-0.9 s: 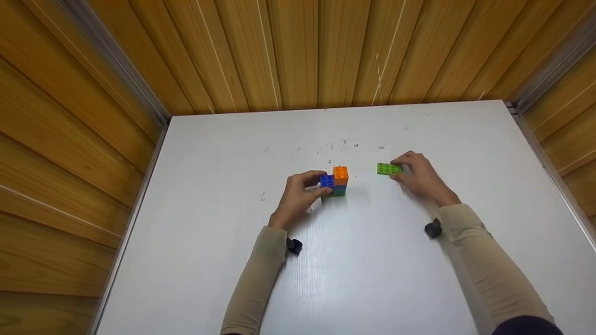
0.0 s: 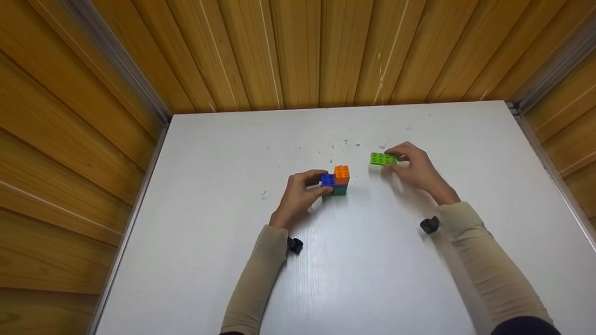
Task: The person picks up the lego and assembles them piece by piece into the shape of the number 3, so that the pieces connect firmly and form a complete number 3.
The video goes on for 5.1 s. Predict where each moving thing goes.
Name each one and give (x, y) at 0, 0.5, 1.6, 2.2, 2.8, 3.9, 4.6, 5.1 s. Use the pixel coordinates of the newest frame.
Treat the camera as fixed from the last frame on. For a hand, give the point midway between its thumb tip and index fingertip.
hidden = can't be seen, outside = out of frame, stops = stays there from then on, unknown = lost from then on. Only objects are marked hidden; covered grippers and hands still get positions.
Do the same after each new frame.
lime green flat lego plate: (384, 159) (376, 155) (355, 155) (347, 160) (340, 165) (335, 170) stops
right hand: (391, 162) (384, 159) (362, 159) (355, 164) (347, 169) (341, 175) stops

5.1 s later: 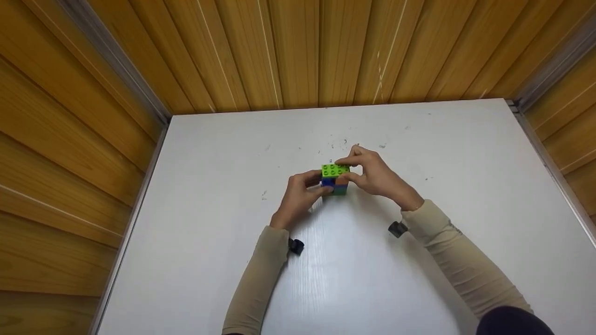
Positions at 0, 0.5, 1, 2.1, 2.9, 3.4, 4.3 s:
lime green flat lego plate: (335, 171) (336, 171) (336, 170) (336, 170) (338, 157) (336, 153) (333, 159)

